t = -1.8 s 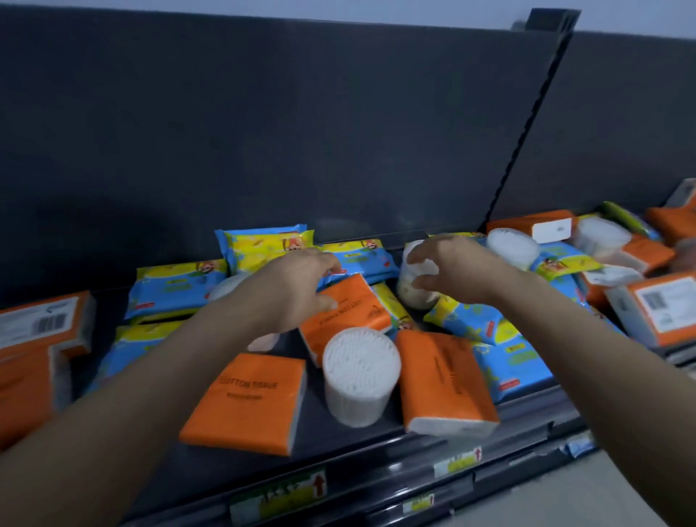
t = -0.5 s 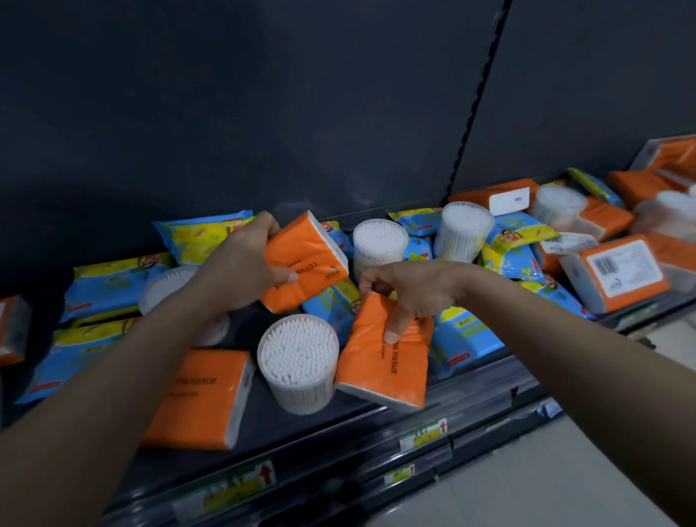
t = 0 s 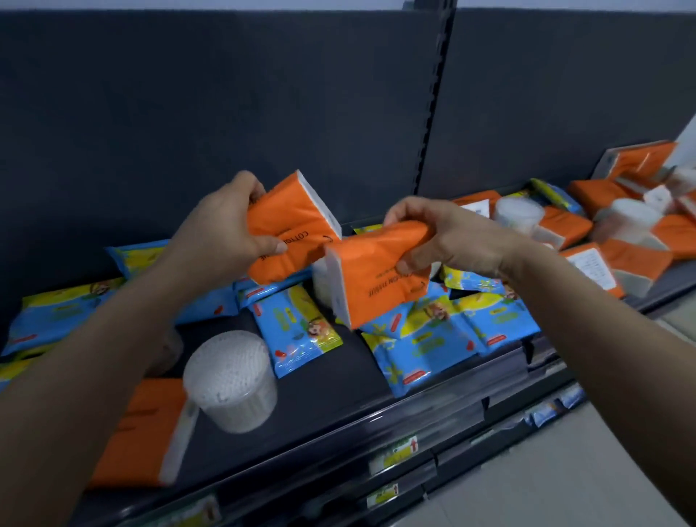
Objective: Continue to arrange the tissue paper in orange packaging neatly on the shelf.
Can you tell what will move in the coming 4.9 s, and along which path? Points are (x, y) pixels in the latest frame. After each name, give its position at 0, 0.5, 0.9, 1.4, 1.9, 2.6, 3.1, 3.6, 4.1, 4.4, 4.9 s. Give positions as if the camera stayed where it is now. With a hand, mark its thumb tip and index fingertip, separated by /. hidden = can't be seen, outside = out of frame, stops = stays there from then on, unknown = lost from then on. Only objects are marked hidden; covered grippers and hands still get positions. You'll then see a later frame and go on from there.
orange tissue pack: (291, 226) (560, 224) outside outside outside outside (678, 141) (663, 156) (646, 170) stops
orange tissue pack: (378, 274) (662, 231) outside outside outside outside outside outside outside outside outside
left hand: (290, 244)/(266, 204) (540, 238)/(536, 197) outside outside outside outside (677, 151)/(675, 128) (665, 160)/(661, 140) (654, 170)/(640, 152) (654, 167)/(644, 146) (662, 155)/(653, 141)
right hand: (403, 275)/(387, 236) (662, 230)/(656, 190) outside outside outside outside outside/(685, 135) (689, 162)/(675, 149) (687, 155)/(679, 141) (686, 153)/(675, 140) (693, 140)/(678, 131)

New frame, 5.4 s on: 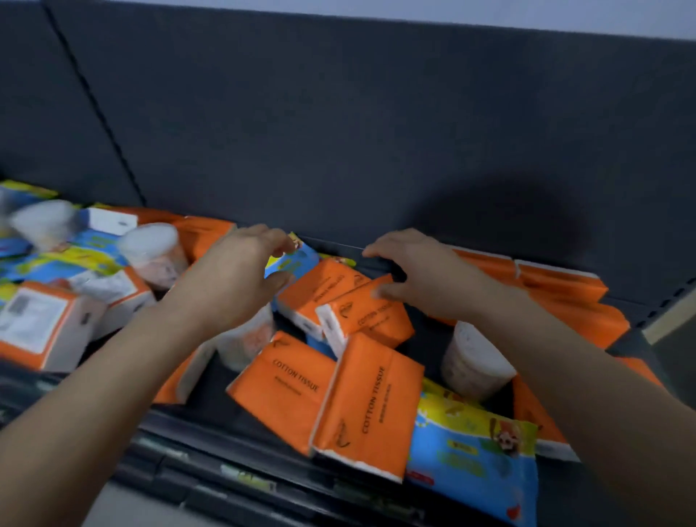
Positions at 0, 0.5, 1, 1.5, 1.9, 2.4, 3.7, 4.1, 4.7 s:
orange tissue pack: (318, 288) (318, 288) (328, 292) (411, 267) (504, 285) (475, 286) (480, 317) (486, 319) (476, 315)
orange tissue pack: (368, 315) (364, 315) (385, 289) (538, 269) (599, 308) (564, 313) (554, 340) (559, 338) hidden
left hand: (288, 272)/(292, 246) (314, 294)/(299, 266) (329, 312)/(309, 285) (392, 274)/(389, 233) (469, 282)/(483, 253) (441, 288)/(456, 259) (465, 318)/(481, 285) (465, 321)/(479, 272) (417, 363)/(370, 306)
right hand: (368, 290)/(356, 244) (377, 334)/(338, 277) (400, 292)/(392, 260) (545, 290)/(556, 244) (622, 324)/(622, 290) (588, 322)/(579, 282) (572, 350)/(572, 317) (576, 336)/(575, 299) (518, 326)/(509, 290)

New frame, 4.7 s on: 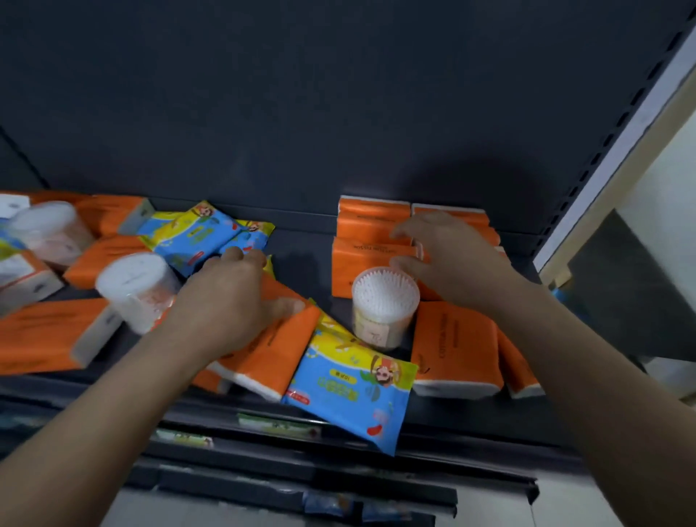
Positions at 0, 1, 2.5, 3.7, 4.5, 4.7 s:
orange tissue pack: (266, 342) (277, 331) (410, 234) (383, 304) (386, 303) (378, 294)
orange tissue pack: (457, 348) (452, 339) (507, 263) (478, 283) (466, 304) (460, 298)
left hand: (302, 300)/(262, 256) (273, 336)/(263, 278) (401, 247)/(418, 192) (370, 304)/(394, 263) (380, 289)/(403, 259) (366, 272)/(384, 245)
right hand: (390, 256)/(386, 226) (464, 334)/(498, 312) (532, 288)/(528, 249) (502, 291)/(487, 253) (490, 297)/(471, 265) (488, 285)/(470, 251)

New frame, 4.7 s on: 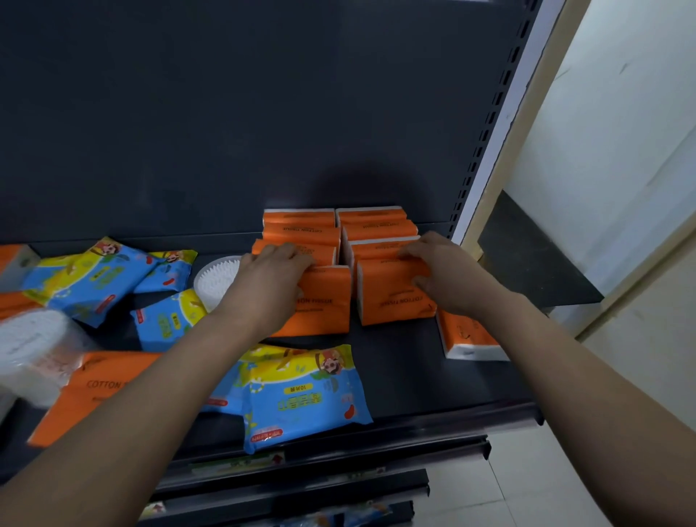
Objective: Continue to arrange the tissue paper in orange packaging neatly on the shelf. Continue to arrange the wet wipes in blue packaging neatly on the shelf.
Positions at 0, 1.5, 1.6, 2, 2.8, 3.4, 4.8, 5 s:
orange tissue pack: (319, 301) (302, 295) (302, 295) (302, 295) (302, 295) (302, 295) hidden hidden
orange tissue pack: (394, 289) hidden hidden hidden (307, 282) (307, 282) hidden hidden
blue and yellow wet wipes pack: (91, 280) (91, 280) (91, 280) (91, 280) (113, 277) (67, 231) hidden outside
blue and yellow wet wipes pack: (169, 319) (169, 319) (169, 319) (169, 319) (178, 328) (154, 302) outside outside
left hand: (303, 282)/(316, 252) outside outside outside (114, 290)/(98, 239) (67, 245)/(39, 227) unknown
right hand: (416, 273)/(395, 245) outside outside outside (140, 337)/(169, 273) (143, 289)/(156, 270) outside outside

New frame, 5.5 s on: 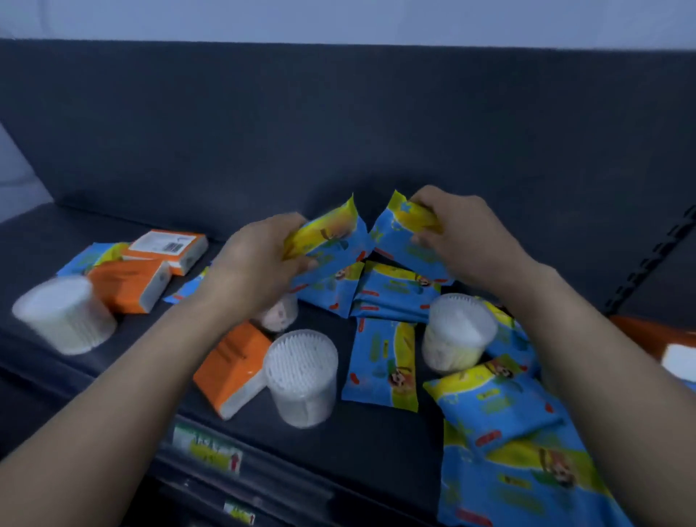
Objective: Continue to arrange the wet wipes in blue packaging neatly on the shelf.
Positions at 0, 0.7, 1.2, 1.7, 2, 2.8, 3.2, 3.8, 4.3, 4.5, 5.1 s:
blue and yellow wet wipes pack: (328, 243) (324, 283) (327, 298) (321, 283) (322, 284) (327, 274) (329, 274) (319, 286) stops
blue and yellow wet wipes pack: (409, 237) (390, 285) (401, 294) (396, 301) (395, 303) (397, 287) (393, 281) (367, 291) stops
blue and yellow wet wipes pack: (190, 289) (190, 289) (190, 289) (190, 289) (190, 289) (190, 289) (190, 289) (190, 289) (190, 289) (190, 289) (212, 296)
left hand: (314, 259)/(306, 245) (318, 278)/(330, 256) (317, 292)/(338, 250) (311, 281)/(323, 245) (310, 283)/(321, 245) (308, 263)/(319, 229) (311, 263)/(318, 227) (312, 255)/(317, 230) (254, 301)/(260, 289) (215, 313)/(221, 295) (197, 289)/(223, 253)
right hand: (414, 232)/(405, 207) (388, 277)/(380, 262) (392, 300)/(411, 265) (386, 305)/(415, 270) (384, 308)/(406, 270) (409, 285)/(417, 248) (405, 273)/(414, 237) (379, 258)/(382, 238) (337, 292)/(334, 265) (301, 286)/(300, 261) (236, 237)/(249, 221)

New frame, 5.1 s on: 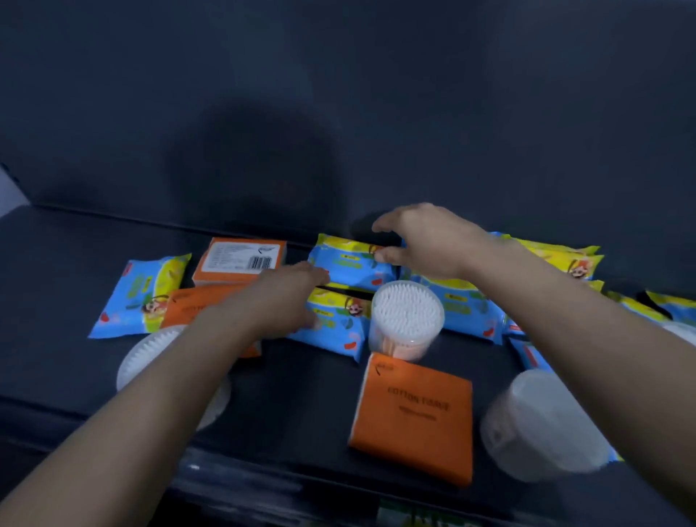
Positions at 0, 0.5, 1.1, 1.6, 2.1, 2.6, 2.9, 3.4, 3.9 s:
blue and yellow wet wipes pack: (329, 323) (315, 313) (331, 233) (507, 257) (526, 316) (488, 319) (480, 294) (477, 299) (470, 303)
blue and yellow wet wipes pack: (351, 262) (349, 258) (379, 202) (583, 268) (579, 310) (564, 324) (553, 302) (552, 309) (548, 318)
left hand: (319, 319)/(333, 268) (314, 311)/(318, 281) (310, 240)/(303, 223) (475, 256)/(474, 239) (510, 292)/(516, 272) (457, 295)/(460, 284) (440, 282)/(445, 257) (441, 280)/(448, 248) (424, 254)/(421, 239)
right hand: (375, 252)/(374, 228) (365, 279)/(374, 256) (389, 204)/(391, 185) (602, 269)/(603, 253) (603, 304)/(599, 282) (581, 323)/(580, 306) (578, 296)/(576, 270) (590, 288)/(583, 266) (536, 276)/(532, 253)

